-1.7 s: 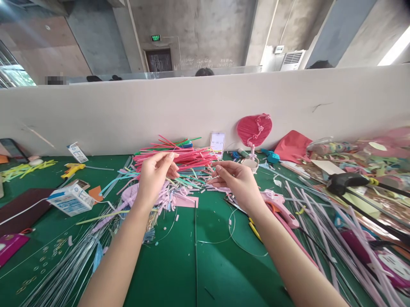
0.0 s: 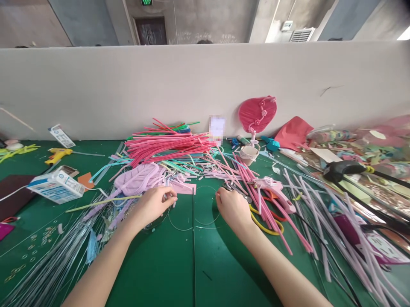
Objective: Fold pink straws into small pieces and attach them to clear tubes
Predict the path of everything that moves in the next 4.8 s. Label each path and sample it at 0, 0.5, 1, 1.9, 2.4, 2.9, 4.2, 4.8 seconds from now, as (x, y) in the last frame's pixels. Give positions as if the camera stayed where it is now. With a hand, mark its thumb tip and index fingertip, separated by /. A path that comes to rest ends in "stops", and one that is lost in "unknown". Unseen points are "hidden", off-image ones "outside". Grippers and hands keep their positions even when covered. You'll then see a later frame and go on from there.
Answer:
thin curved clear plastic tube: (193, 227) (193, 229) (202, 203) (178, 188) (184, 210) (184, 216) (202, 200) (201, 205)
left hand: (179, 199)/(177, 201) (186, 199)/(186, 188) (186, 196)/(186, 193) (156, 184)/(153, 188) (165, 174)/(166, 181) (166, 177)/(167, 184) (196, 205)/(197, 196) (197, 200)/(196, 211)
right hand: (220, 194)/(220, 198) (217, 193)/(216, 195) (219, 178)/(221, 183) (207, 185)/(198, 195) (220, 181)/(212, 186) (198, 201)/(193, 202) (217, 183)/(213, 195) (211, 189)/(207, 201)

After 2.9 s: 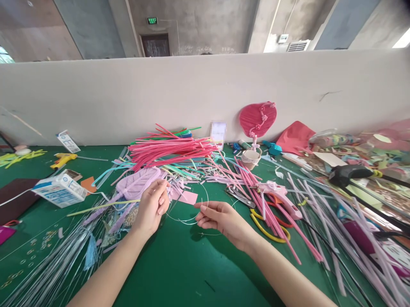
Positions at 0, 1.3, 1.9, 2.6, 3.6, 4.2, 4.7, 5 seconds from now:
thin curved clear plastic tube: (186, 221) (204, 204) (203, 209) (199, 205) (194, 206) stops
left hand: (168, 180)/(169, 188) (198, 209)/(199, 200) (199, 204)/(198, 216) (188, 194)/(189, 203) (186, 194)/(186, 194) (187, 194)/(183, 193) (186, 193)/(183, 197) (183, 194)/(179, 199)
right hand: (200, 205)/(196, 207) (220, 187)/(216, 200) (213, 192)/(210, 206) (211, 193)/(204, 205) (209, 195)/(202, 206) (204, 201)/(201, 202) (204, 202)/(198, 199) (202, 202)/(196, 203)

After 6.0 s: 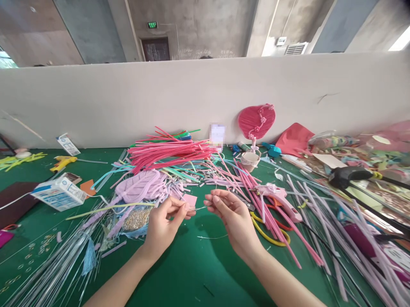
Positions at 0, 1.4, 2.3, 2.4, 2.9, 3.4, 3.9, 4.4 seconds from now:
thin curved clear plastic tube: (198, 209) (200, 205) (190, 211) (195, 209) (195, 206) (194, 213) (190, 206) (194, 198)
left hand: (189, 205)/(186, 209) (188, 211)/(191, 211) (185, 213)/(192, 208) (187, 219)/(198, 213) (189, 209)/(191, 209) (187, 202)/(186, 207) (185, 199)/(183, 206) (185, 196)/(185, 206)
right hand: (213, 195)/(211, 193) (217, 191)/(212, 193) (206, 196)/(201, 207) (206, 197)/(200, 206) (206, 201)/(203, 200) (200, 208)/(202, 207) (198, 221)/(194, 204) (208, 205)/(202, 195)

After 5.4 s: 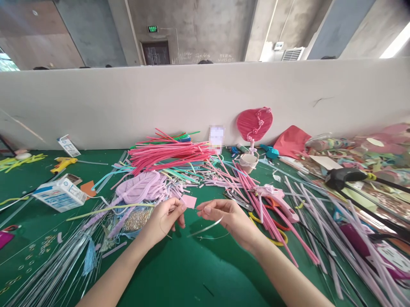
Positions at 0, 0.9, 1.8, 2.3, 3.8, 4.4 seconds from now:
thin curved clear plastic tube: (192, 207) (193, 198) (194, 190) (198, 197) (189, 188) (194, 193)
left hand: (189, 205)/(185, 213) (181, 199)/(179, 207) (174, 199)/(174, 205) (176, 206)/(177, 208) (168, 199)/(168, 200) (176, 202)/(175, 204)
right hand: (204, 209)/(200, 212) (209, 212)/(203, 206) (213, 196)/(208, 203) (218, 208)/(221, 215) (217, 189)/(205, 198) (213, 204)/(211, 207)

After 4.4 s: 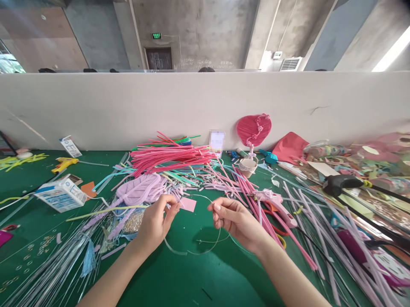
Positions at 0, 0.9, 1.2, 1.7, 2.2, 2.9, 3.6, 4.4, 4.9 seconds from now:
thin curved clear plastic tube: (195, 195) (197, 199) (197, 204) (192, 214) (197, 212) (191, 218) (197, 204) (198, 211) (197, 209)
left hand: (178, 205)/(176, 206) (183, 209)/(184, 216) (188, 217)/(187, 220) (188, 220)/(190, 222) (188, 216)/(194, 216) (190, 218)/(189, 222) (190, 204)/(184, 210) (194, 208)/(193, 215) (192, 205)/(190, 213)
right hand: (214, 206)/(212, 210) (210, 203)/(208, 206) (204, 209)/(201, 199) (197, 215)/(191, 220) (204, 211)/(199, 220) (200, 217)/(192, 222) (207, 206)/(201, 215) (204, 214)/(199, 213) (200, 216)/(202, 216)

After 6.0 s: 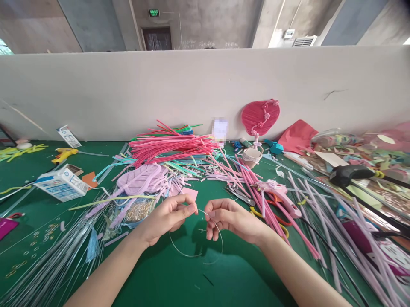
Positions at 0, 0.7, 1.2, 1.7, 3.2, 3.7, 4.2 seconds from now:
thin curved clear plastic tube: (201, 211) (200, 206) (199, 205) (201, 218) (196, 211) (194, 210) (196, 203)
left hand: (198, 205)/(193, 215) (192, 201)/(193, 206) (196, 203)/(193, 206) (201, 217)/(195, 225) (193, 204)/(191, 216) stops
right hand: (207, 217)/(207, 221) (207, 217)/(206, 223) (207, 214)/(200, 216) (206, 225)/(207, 227) (201, 217)/(201, 223) (199, 218)/(202, 223) (206, 207)/(204, 209)

